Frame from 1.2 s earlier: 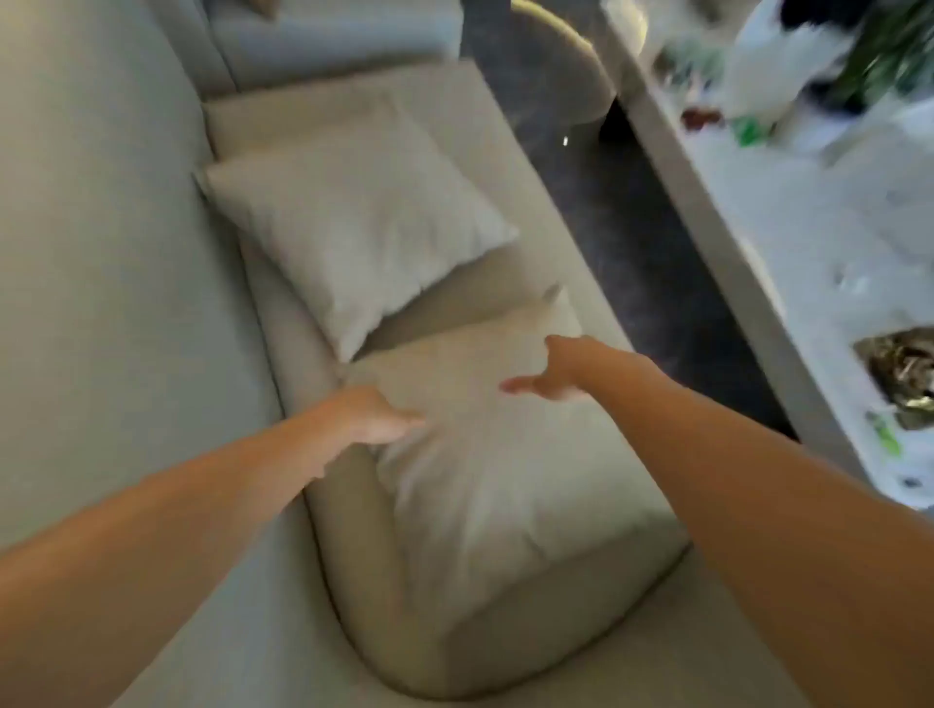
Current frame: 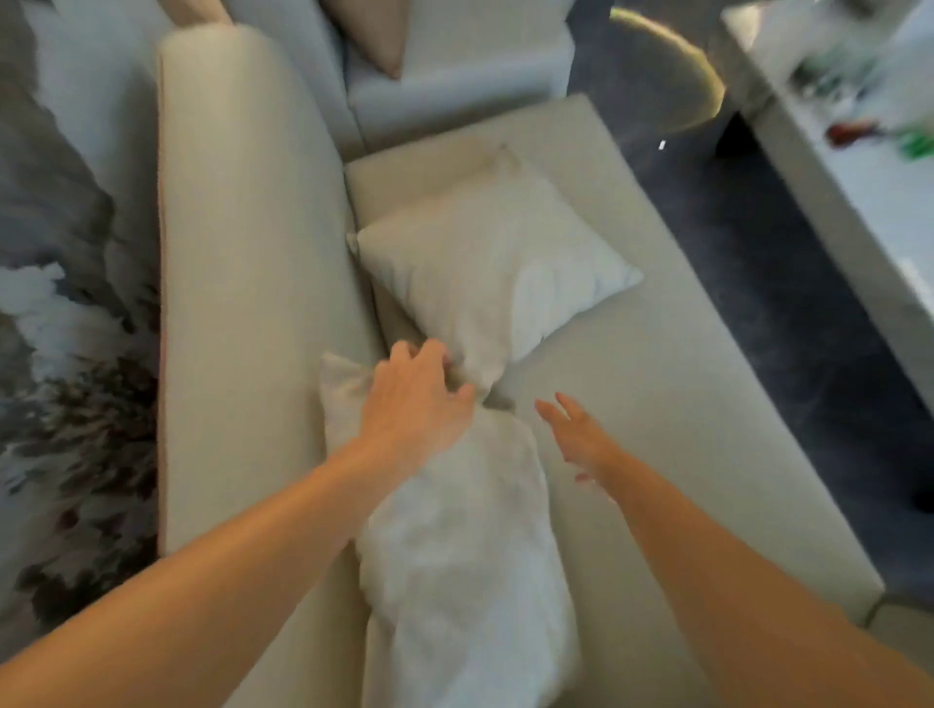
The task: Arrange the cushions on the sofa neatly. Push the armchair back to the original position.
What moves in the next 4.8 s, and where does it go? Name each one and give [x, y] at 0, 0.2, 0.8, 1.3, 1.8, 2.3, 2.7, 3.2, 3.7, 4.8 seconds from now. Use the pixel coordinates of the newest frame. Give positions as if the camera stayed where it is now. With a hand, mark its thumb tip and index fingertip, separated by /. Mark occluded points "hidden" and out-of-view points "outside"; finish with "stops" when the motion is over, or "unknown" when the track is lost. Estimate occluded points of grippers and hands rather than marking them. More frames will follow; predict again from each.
cream square cushion: [460, 555] [345, 501] stops
cream square cushion: [493, 266] [487, 265] [472, 252] [348, 209] [356, 200] stops
cream and tan sofa section: [584, 453] [584, 453] [584, 453] [584, 453] [584, 453] [634, 638] outside outside [546, 628] [493, 684]
left hand: [469, 384]/[444, 359] [462, 299]/[417, 306] [464, 276]/[414, 233] [373, 245]/[336, 183] [288, 579]/[259, 528] outside outside outside outside outside
right hand: [535, 399]/[554, 390] [537, 278]/[566, 249] [492, 277]/[540, 249] [395, 269]/[408, 287] [508, 564]/[513, 525] outside outside outside outside outside

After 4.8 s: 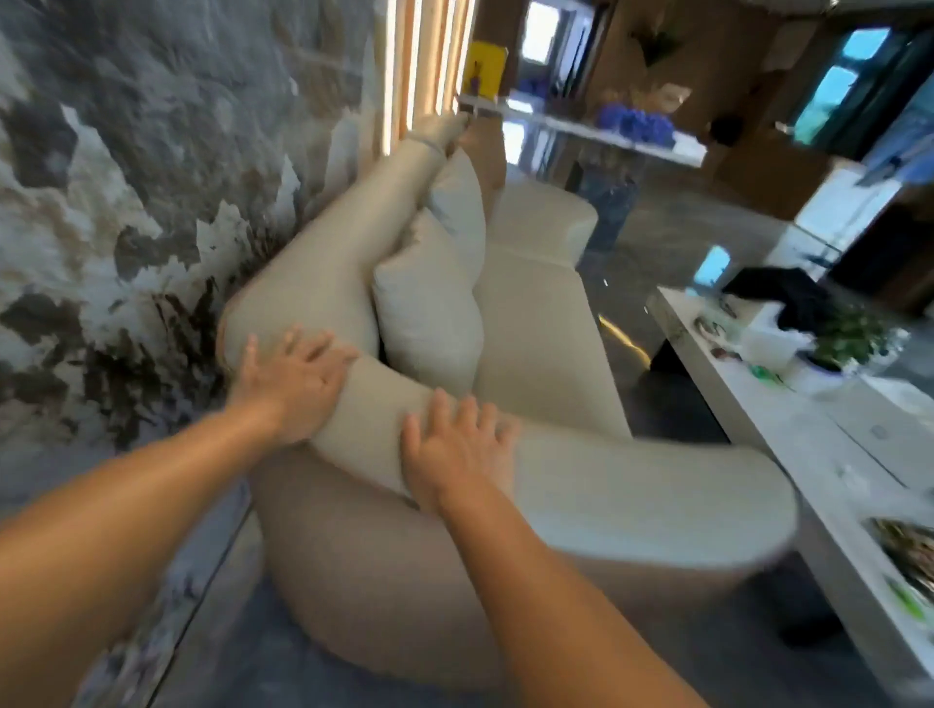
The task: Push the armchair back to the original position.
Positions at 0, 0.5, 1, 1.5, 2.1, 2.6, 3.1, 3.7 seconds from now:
cream and tan sofa section: [504, 401] outside stops
left hand: [338, 358]/[348, 344] outside unknown
right hand: [414, 416]/[440, 396] outside unknown

